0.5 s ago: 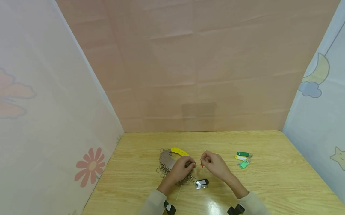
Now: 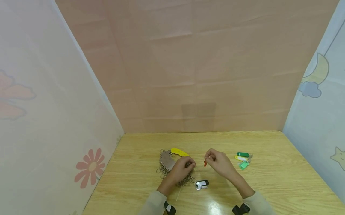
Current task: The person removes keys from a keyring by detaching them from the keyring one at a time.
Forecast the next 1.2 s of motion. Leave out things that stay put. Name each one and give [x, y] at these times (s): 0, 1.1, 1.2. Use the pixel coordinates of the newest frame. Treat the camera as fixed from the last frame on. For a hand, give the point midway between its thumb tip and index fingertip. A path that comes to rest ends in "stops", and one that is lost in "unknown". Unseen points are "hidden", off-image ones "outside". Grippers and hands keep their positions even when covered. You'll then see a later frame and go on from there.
key with red tag: [205, 163] [221, 154] [223, 153]
right hand: [209, 161] [225, 151] [227, 150]

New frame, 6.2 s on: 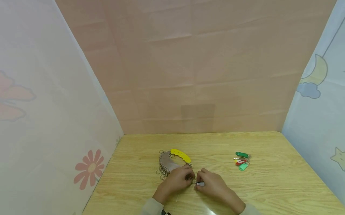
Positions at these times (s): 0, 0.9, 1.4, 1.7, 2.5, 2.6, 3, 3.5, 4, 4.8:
key with black tag: [200, 184] [201, 180] [201, 178] [198, 176] stops
left hand: [197, 182] [198, 187] [198, 181] [198, 176] [198, 174] stops
right hand: [199, 189] [202, 187] [201, 179] [202, 174] stops

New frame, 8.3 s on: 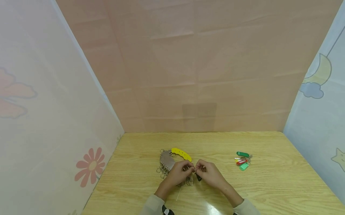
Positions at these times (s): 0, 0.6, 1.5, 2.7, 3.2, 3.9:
key with black tag: [198, 177] [199, 178] [195, 175] [202, 169] [208, 165] [218, 160]
right hand: [198, 173] [199, 174] [199, 173] [205, 167] [212, 163] [223, 158]

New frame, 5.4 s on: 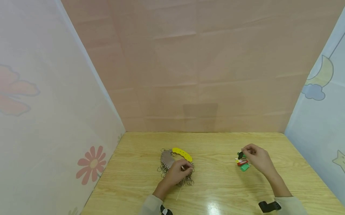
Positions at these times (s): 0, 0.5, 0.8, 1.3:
right hand: [247, 152] [251, 155] [253, 157] [253, 158]

